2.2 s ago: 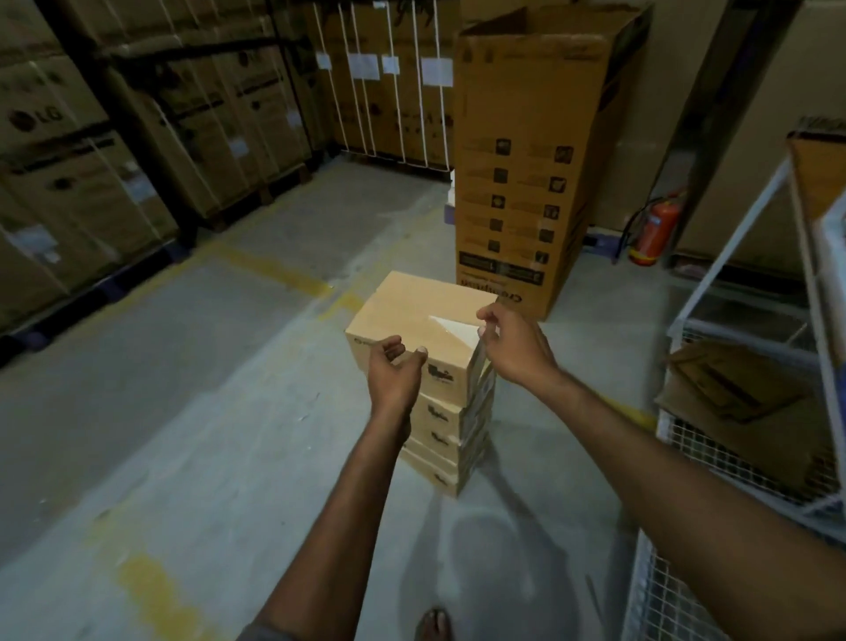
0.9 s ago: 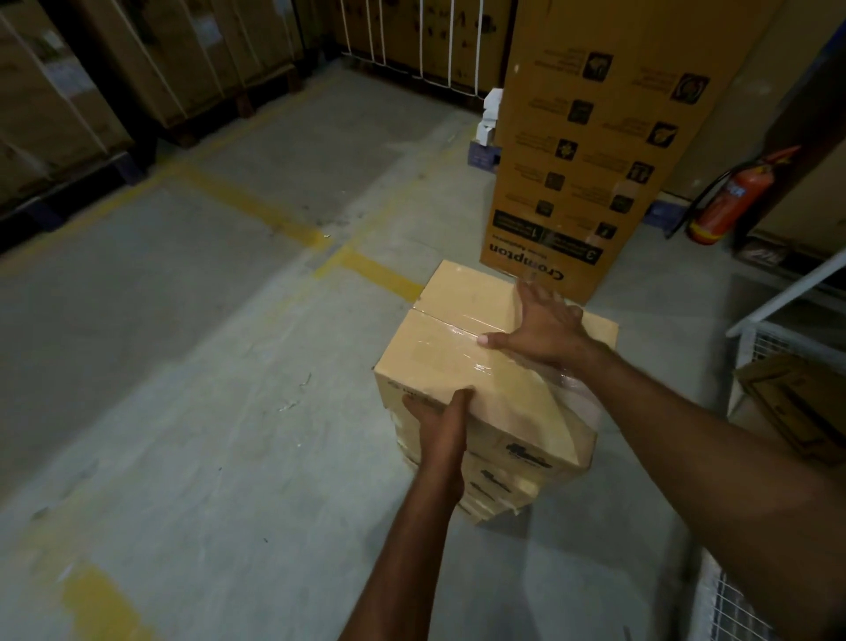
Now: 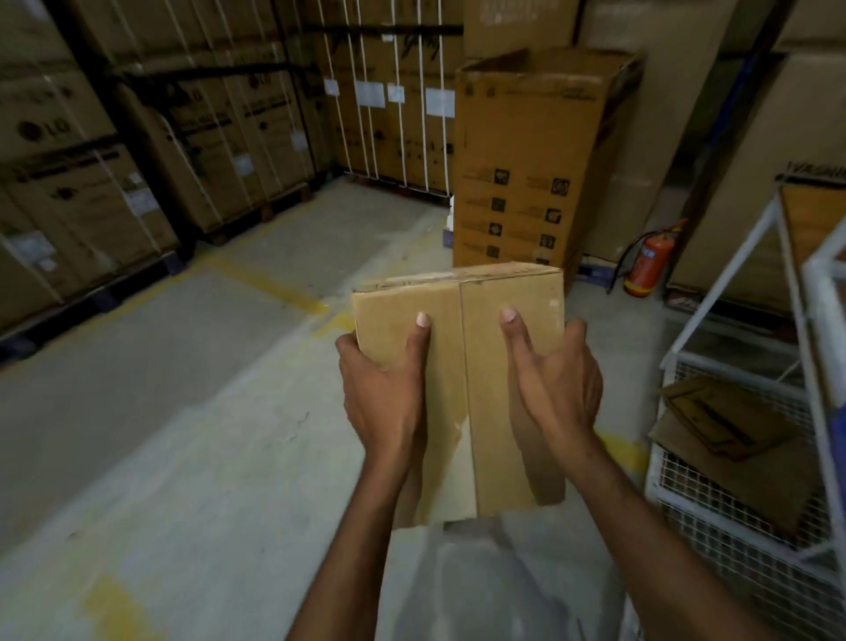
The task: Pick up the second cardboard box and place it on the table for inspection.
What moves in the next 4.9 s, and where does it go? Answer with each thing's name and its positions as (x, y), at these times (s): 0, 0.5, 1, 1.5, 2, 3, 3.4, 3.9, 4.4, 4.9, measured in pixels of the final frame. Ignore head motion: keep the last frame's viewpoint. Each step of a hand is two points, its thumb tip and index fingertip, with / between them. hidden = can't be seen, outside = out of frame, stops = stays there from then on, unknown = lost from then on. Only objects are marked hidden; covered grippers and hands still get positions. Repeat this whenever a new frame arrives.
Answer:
brown PICO cardboard box with a torn hole: (463, 394) outside hidden hidden hidden hidden hidden hidden hidden hidden
left hand: (424, 317)/(380, 335) outside/(453, 497) unknown
right hand: (518, 314)/(555, 335) outside unknown

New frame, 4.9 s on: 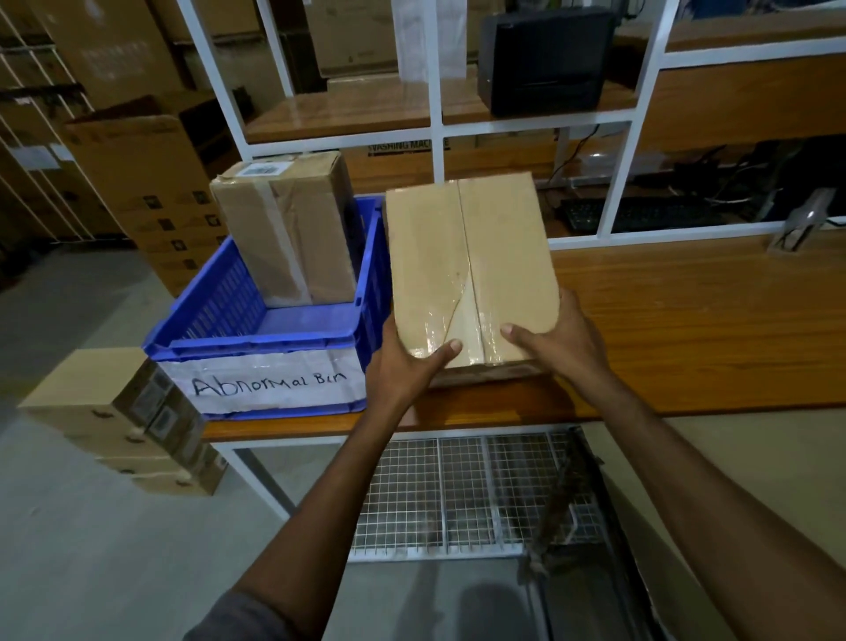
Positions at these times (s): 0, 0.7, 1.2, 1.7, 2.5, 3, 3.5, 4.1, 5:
brown PICO cardboard box with a torn hole: (472, 280) (483, 295) (490, 304) (490, 261) (489, 293) (479, 307) (471, 299) (471, 281) (472, 289)
left hand: (460, 341)/(404, 313) (461, 319)/(405, 287) (458, 295)/(405, 271) (459, 278)/(394, 223) (446, 256)/(382, 192) (441, 268)/(384, 222) (448, 293)/(386, 256) (446, 301)/(395, 270) (449, 311)/(399, 267)
right hand: (504, 328)/(550, 291) (518, 309)/(566, 266) (528, 281)/(578, 251) (529, 272)/(594, 227) (531, 254)/(582, 185) (516, 245)/(568, 207) (495, 276)/(545, 237) (490, 295)/(535, 264) (501, 315)/(534, 251)

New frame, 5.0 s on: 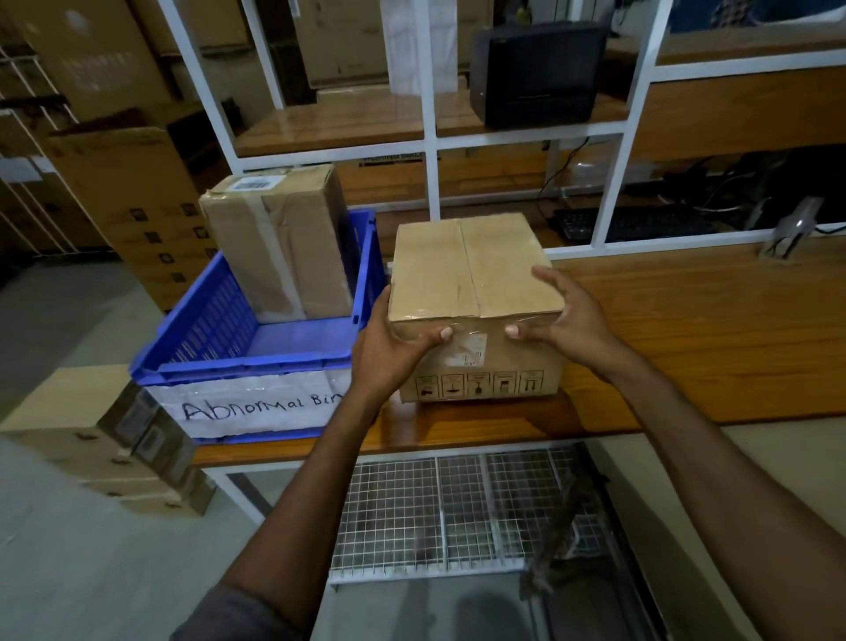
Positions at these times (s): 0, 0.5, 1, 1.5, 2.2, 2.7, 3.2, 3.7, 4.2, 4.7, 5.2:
brown PICO cardboard box with a torn hole: (473, 307) (491, 328) (496, 290) (505, 298) (490, 316) (497, 312) (498, 298) (486, 334) (486, 335) (492, 292) (488, 313)
left hand: (450, 330)/(397, 285) (460, 328)/(402, 272) (459, 340)/(400, 242) (455, 347)/(410, 245) (469, 339)/(475, 268) (455, 299)/(430, 298) (465, 370)/(435, 282) (420, 259)/(440, 277) (447, 191)/(442, 227) (445, 183)/(412, 183) (452, 229)/(413, 217)
right hand: (504, 333)/(535, 267) (519, 319)/(568, 273) (528, 332)/(574, 262) (515, 372)/(614, 268) (558, 281)/(559, 309) (526, 260)/(521, 287) (528, 267)/(540, 268) (529, 252)/(512, 272) (493, 196)/(488, 224) (516, 178)/(530, 172) (493, 244)/(531, 194)

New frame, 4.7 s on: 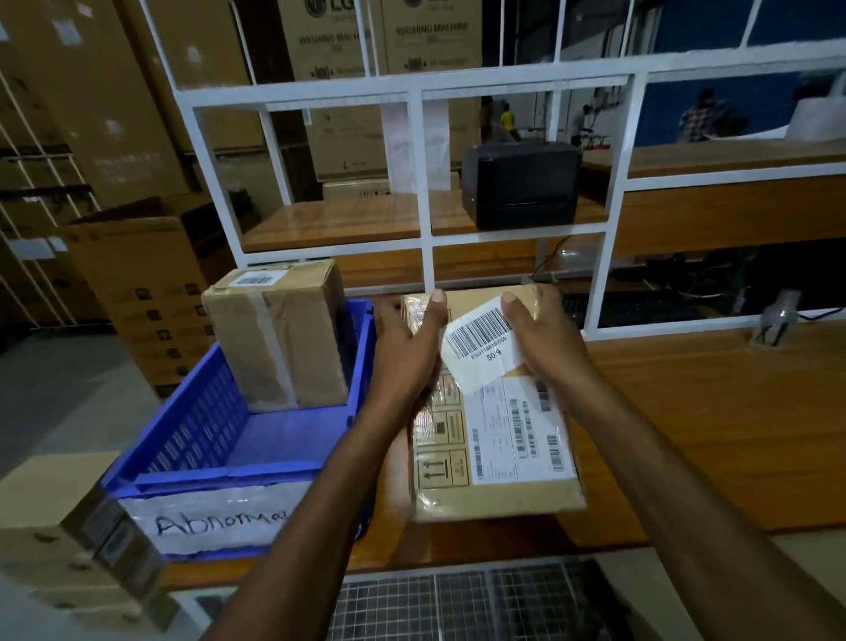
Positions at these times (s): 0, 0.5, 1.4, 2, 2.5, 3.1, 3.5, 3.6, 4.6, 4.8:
brown PICO cardboard box with a torn hole: (489, 403) (485, 427) (499, 401) (488, 398) (491, 417) (496, 448) (487, 419) (487, 417) (480, 432) (483, 453)
left hand: (440, 299)/(408, 294) (447, 343)/(408, 327) (473, 397)/(432, 372) (470, 404)/(431, 376) (472, 407)/(423, 377) (459, 378)/(415, 362) (466, 405)/(418, 377) (465, 402)/(423, 376) (468, 445)/(430, 411) (460, 424)/(427, 397)
right hand: (507, 294)/(520, 285) (487, 358)/(523, 307) (512, 399)/(534, 367) (520, 386)/(539, 370) (536, 395)/(534, 369) (506, 380)/(527, 348) (501, 399)/(517, 370) (501, 396)/(516, 371) (506, 428)/(521, 396) (514, 416)/(531, 385)

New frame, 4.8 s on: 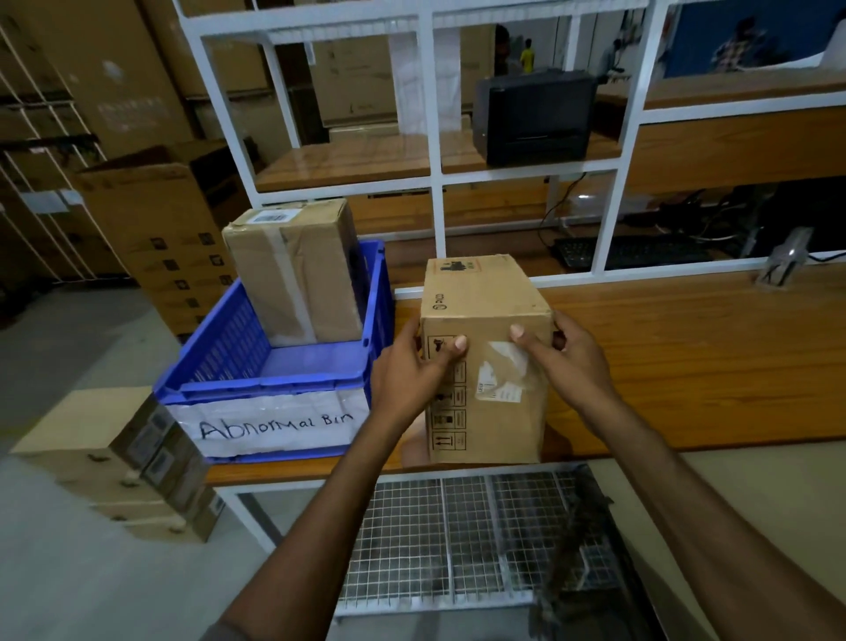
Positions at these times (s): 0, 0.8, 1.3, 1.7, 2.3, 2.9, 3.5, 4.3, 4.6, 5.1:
brown PICO cardboard box with a torn hole: (485, 359) (476, 303) (483, 315) (476, 330) (478, 316) (493, 318) (494, 325) (522, 325) (518, 322) (505, 312)
left hand: (464, 331)/(435, 313) (460, 323)/(416, 284) (459, 314)/(425, 264) (453, 327)/(432, 306) (457, 299)/(418, 270) (458, 298)/(431, 270) (462, 331)/(434, 289) (504, 352)/(450, 307) (493, 351)/(440, 335) (475, 367)/(419, 329)
right hand: (514, 325)/(531, 303) (490, 318)/(528, 278) (502, 300)/(535, 259) (507, 307)/(521, 284) (502, 298)/(532, 236) (510, 317)/(546, 251) (491, 323)/(543, 252) (501, 329)/(581, 272) (542, 319)/(583, 274) (546, 363)/(582, 314)

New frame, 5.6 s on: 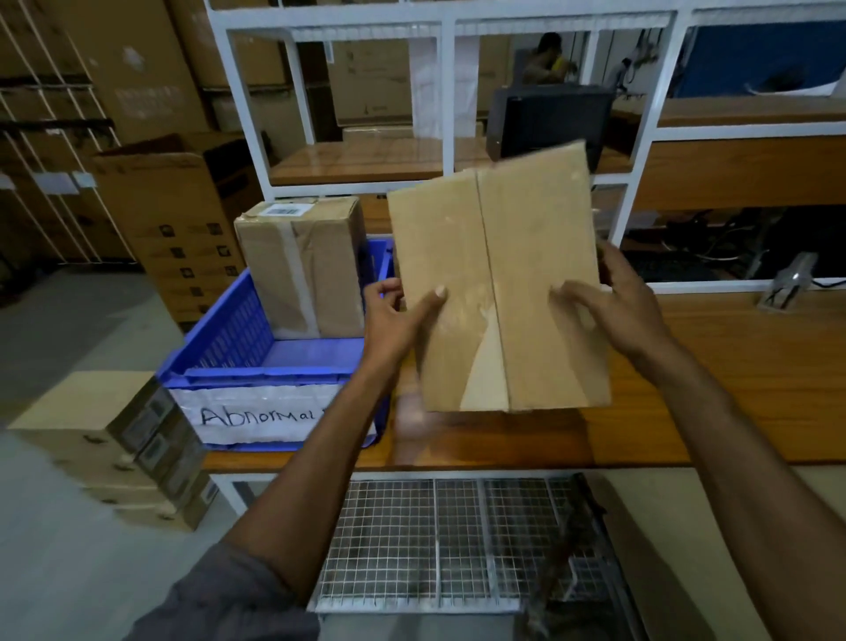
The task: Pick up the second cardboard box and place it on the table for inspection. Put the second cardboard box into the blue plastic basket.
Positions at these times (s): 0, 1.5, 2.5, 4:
brown PICO cardboard box with a torn hole: (502, 284) (344, 174) (234, 266) (276, 295)
left hand: (440, 294)/(408, 283) (209, 243)/(244, 218) (193, 283)/(173, 242) (239, 316)/(214, 272)
right hand: (563, 272)/(580, 240) (427, 240)/(447, 170) (288, 297)/(311, 254) (345, 309)/(342, 310)

